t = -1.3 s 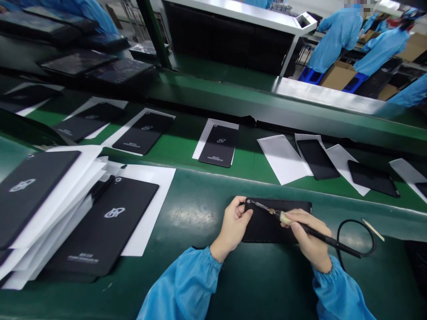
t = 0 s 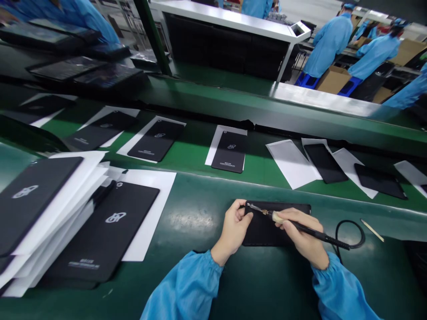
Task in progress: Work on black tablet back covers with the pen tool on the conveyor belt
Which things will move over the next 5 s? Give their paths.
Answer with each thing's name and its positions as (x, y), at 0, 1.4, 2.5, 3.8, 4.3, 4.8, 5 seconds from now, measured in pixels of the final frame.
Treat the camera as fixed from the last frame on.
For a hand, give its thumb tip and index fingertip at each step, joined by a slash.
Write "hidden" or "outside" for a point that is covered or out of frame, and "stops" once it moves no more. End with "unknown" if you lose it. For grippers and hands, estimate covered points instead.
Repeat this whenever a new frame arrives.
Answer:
soldering iron pen tool: (294, 225) (285, 240) (261, 158) hidden hidden (303, 227) (297, 232)
black tablet back cover: (270, 225) (276, 223) (334, 174) stops
black tablet back cover: (230, 151) (230, 151) (247, 152) hidden (260, 216) (273, 225) (274, 222)
right hand: (283, 221)/(276, 217) (278, 233)/(276, 229) (246, 168)/(252, 162) unknown

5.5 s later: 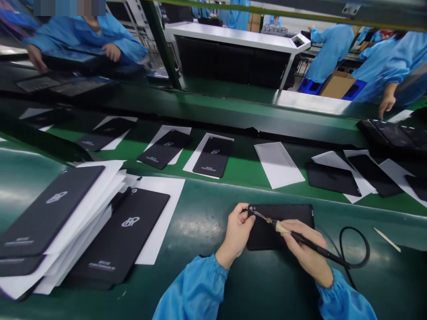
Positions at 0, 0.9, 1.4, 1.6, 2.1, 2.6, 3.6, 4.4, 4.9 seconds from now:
soldering iron pen tool: (294, 235) (295, 225) (299, 228) (298, 228) (295, 229) (299, 239) (289, 208) (252, 162) (258, 163)
black tablet back cover: (280, 227) (278, 226) (280, 228) (281, 227) (282, 229) (282, 230) (273, 231) (320, 177) (320, 177)
black tablet back cover: (213, 156) (213, 156) (213, 156) (213, 156) (213, 156) (213, 156) (213, 156) (243, 157) (251, 157)
right hand: (285, 233)/(280, 229) (285, 226)/(280, 222) (287, 226)/(283, 222) (286, 228)/(282, 224) (285, 228)/(280, 224) (290, 232)/(286, 230) (286, 210)/(276, 207) (235, 174)/(243, 168) (244, 172)/(251, 167)

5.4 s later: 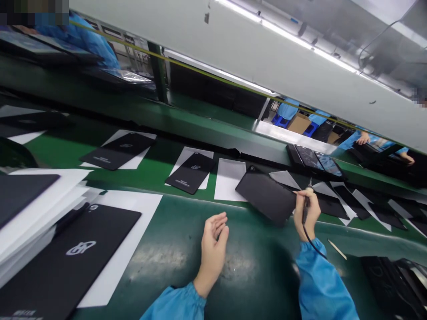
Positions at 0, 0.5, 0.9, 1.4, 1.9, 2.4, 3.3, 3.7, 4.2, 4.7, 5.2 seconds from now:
soldering iron pen tool: (308, 199) (306, 236) (295, 239) (276, 254) (275, 250) (276, 245) (274, 244) (277, 255) (274, 255) (266, 266) (270, 228)
black tablet back cover: (267, 196) (262, 236) (259, 231) (257, 231) (258, 231) (257, 232) (258, 235) stops
left hand: (228, 225)/(224, 217) (240, 231)/(235, 228) (241, 232)/(237, 228) (242, 234)/(236, 229) (242, 234)/(236, 230) (242, 235)/(237, 231) (241, 236)/(236, 231) (241, 236)/(237, 231) (242, 236)/(236, 231) stops
right hand: (299, 195)/(298, 196) (294, 233)/(291, 219) (289, 234)/(285, 230) (264, 254)/(261, 249) (264, 251)/(259, 246) (266, 247)/(261, 242) (263, 246)/(258, 241) (267, 249)/(266, 248) (265, 249)/(262, 247) (260, 261)/(258, 255) (265, 226)/(257, 221)

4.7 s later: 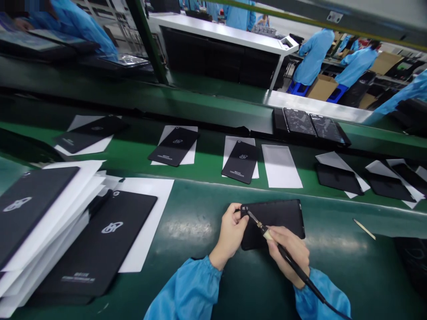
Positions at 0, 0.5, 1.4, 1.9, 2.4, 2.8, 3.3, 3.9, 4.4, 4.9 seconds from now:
soldering iron pen tool: (279, 247) (283, 209) (274, 163) (256, 165) (336, 181) (321, 200) (311, 221) (288, 232) (286, 228) (287, 222)
black tablet back cover: (272, 224) (269, 224) (315, 177) stops
black tablet back cover: (241, 162) (241, 162) (241, 162) (251, 156) (295, 166) (271, 224) (268, 225) stops
right hand: (272, 241)/(269, 236) (278, 207)/(269, 202) (269, 167)/(262, 160) (239, 172)/(247, 169) (329, 169)/(329, 174) (307, 199)/(304, 193) (301, 214)/(297, 206) (276, 231)/(272, 226) (275, 230)/(270, 225) (277, 224)/(271, 218)

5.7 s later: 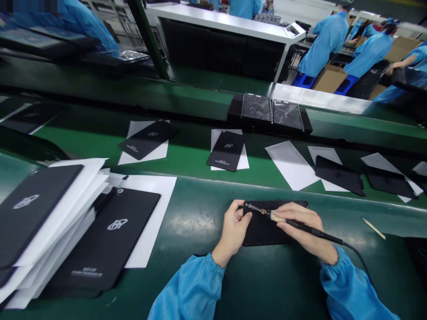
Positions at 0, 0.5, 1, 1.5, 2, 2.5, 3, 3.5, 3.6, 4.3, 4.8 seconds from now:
soldering iron pen tool: (291, 222) (296, 233) (291, 235) (307, 230) (314, 167) (246, 155) (265, 159) (338, 189) (325, 199) (305, 225) (292, 231)
black tablet back cover: (271, 223) (274, 223) (275, 222) (274, 222) (291, 182) (305, 170) stops
black tablet back cover: (226, 150) (226, 150) (226, 150) (226, 150) (226, 150) (239, 149) (255, 144) (289, 208) (288, 233) (275, 222) (272, 223)
left hand: (256, 212)/(249, 208) (256, 212)/(249, 207) (255, 212)/(248, 206) (255, 212)/(248, 206) (260, 214)/(255, 208) (255, 213)/(250, 209) (254, 212)/(250, 208) (247, 205)/(241, 195) (251, 208)/(249, 201) (254, 210)/(249, 205) (254, 211)/(249, 205)
right hand: (278, 224)/(273, 217) (285, 228)/(282, 227) (279, 230)/(275, 228) (292, 225)/(290, 213) (310, 170)/(301, 168) (230, 165)/(238, 158) (253, 160)/(257, 157) (321, 180)/(324, 184) (314, 193)/(313, 194) (293, 218)/(288, 214) (277, 228)/(273, 223)

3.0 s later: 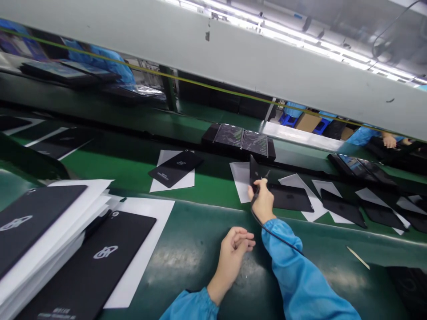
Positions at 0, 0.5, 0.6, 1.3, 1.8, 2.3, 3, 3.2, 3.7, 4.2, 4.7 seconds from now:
soldering iron pen tool: (260, 187) (322, 215) (313, 225) (297, 251) (286, 257) (286, 255) (286, 242) (289, 247) (285, 247) (290, 257) (284, 263)
black tablet back cover: (256, 176) (281, 227) (279, 245) (272, 242) stops
left hand: (251, 238)/(247, 235) (245, 231)/(238, 221) (248, 234)/(246, 227) (251, 237)/(245, 232) stops
right hand: (250, 187)/(253, 184) (308, 207)/(310, 211) (303, 219)/(303, 220) (286, 244)/(282, 240) (272, 255)/(269, 250) (273, 253)/(269, 248) (272, 240)/(268, 238) (275, 243)/(271, 241) (271, 244)/(267, 243) (278, 248)/(275, 251) (273, 253)/(268, 254)

